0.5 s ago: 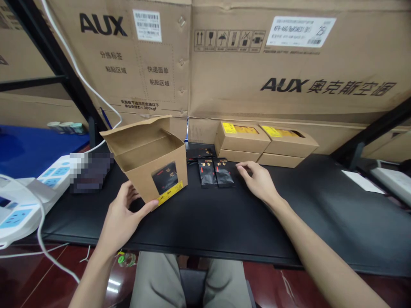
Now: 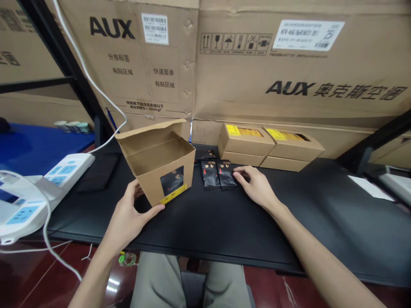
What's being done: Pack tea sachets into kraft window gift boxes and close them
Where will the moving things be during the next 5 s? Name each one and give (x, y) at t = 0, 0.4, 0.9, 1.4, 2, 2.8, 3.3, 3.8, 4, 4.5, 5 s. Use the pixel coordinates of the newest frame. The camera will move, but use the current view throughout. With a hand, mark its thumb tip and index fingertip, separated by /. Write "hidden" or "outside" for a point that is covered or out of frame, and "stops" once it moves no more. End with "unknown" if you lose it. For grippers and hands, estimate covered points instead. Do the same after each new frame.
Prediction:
black tea sachet: (226, 175) (226, 175) (226, 174) (230, 175) (233, 169) (235, 140) (151, 169) (167, 182) stops
right hand: (235, 173)/(232, 173) (236, 172)/(235, 171) (229, 178)/(233, 172) (231, 188)/(230, 170) (241, 177)/(241, 169) (258, 146)/(258, 142) (161, 154)/(153, 159) (154, 158)/(150, 162) (159, 169)/(163, 175) (145, 162)/(156, 170) (210, 177)/(208, 174)

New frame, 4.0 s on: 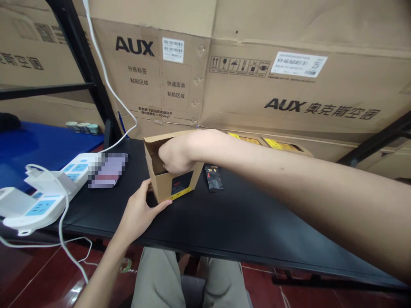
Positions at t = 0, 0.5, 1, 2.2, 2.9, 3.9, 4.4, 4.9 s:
kraft window gift box with yellow label: (172, 174) (166, 174) (168, 166) (164, 167) stops
black tea sachet: (214, 178) (214, 178) (212, 177) (222, 174) stops
right hand: (174, 169)/(178, 175) (163, 162)/(171, 170) (214, 180)/(212, 178) (233, 180)/(228, 175) (229, 180)/(229, 178) stops

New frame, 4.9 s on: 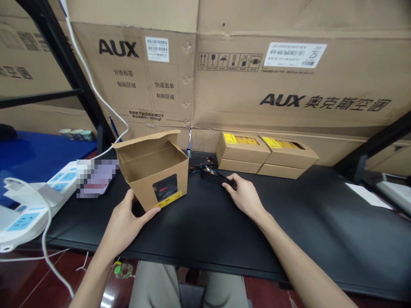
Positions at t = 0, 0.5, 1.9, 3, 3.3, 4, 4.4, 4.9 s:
kraft window gift box with yellow label: (155, 173) (155, 173) (154, 173) (159, 174) (161, 175) (160, 183) (161, 178) (161, 174)
black tea sachet: (215, 176) (215, 176) (214, 177) (222, 161) (160, 163) (165, 192) (167, 189) (165, 187)
right hand: (224, 184)/(225, 182) (225, 184)/(224, 182) (223, 184)/(224, 183) (240, 167)/(240, 163) (178, 152)/(173, 154) (130, 165)/(123, 162) (139, 175)/(152, 184) (177, 140)/(174, 147)

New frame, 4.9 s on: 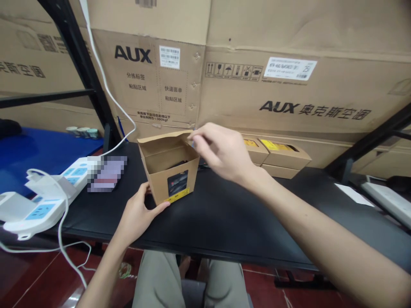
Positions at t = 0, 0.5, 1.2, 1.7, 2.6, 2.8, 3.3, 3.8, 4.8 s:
kraft window gift box with yellow label: (170, 171) (165, 168) (162, 168) (161, 168) (162, 168) (162, 168) (162, 168) (163, 168) (169, 171)
black tea sachet: hidden (203, 160) (222, 172) (220, 172) (218, 172) (218, 172) (218, 172) (218, 172) (167, 162)
right hand: (193, 138)/(188, 144) (201, 170)/(195, 159) (235, 173)/(227, 172) (231, 173)/(232, 166) (230, 176)/(227, 173) (230, 176)/(227, 173) (229, 176)/(228, 175) (229, 175)/(229, 175) (178, 153)/(171, 143)

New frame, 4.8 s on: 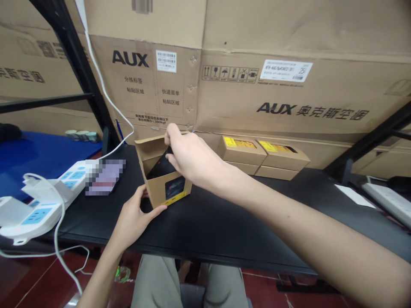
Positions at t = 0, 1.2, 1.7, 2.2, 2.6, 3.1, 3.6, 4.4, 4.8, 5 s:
kraft window gift box with yellow label: (166, 174) (172, 168) (172, 165) (167, 162) (172, 162) (173, 165) stops
black tea sachet: (163, 165) (178, 172) stops
left hand: (165, 201)/(155, 187) (167, 199)/(157, 184) (170, 199)/(156, 183) (169, 197)/(154, 184) (170, 200)/(158, 185) (171, 202)/(160, 185) (171, 202)/(162, 184) stops
right hand: (174, 156)/(167, 146) (195, 175)/(191, 168) (207, 187)/(208, 175) (210, 186)/(210, 179) (215, 187)/(211, 177) (220, 186)/(213, 175) (221, 186)/(212, 174) (220, 187)/(209, 174) (220, 185)/(211, 174) (218, 184)/(212, 175)

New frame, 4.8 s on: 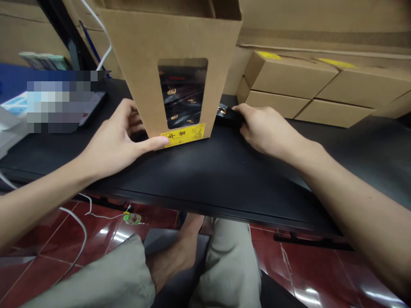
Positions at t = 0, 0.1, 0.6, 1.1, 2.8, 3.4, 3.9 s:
kraft window gift box with yellow label: (175, 68) (175, 66) (183, 82) (185, 81) (183, 82) (166, 57) (178, 82)
black tea sachet: (229, 114) (229, 115) outside (185, 39) (145, 32) (145, 32) hidden
left hand: (173, 139)/(156, 109) (171, 140)/(155, 111) (172, 141)/(157, 113) (169, 137)/(159, 110) (165, 132)/(159, 108) (128, 59)/outside (149, 40)/(148, 24)
right hand: (245, 126)/(231, 112) (242, 123)/(233, 114) outside unknown

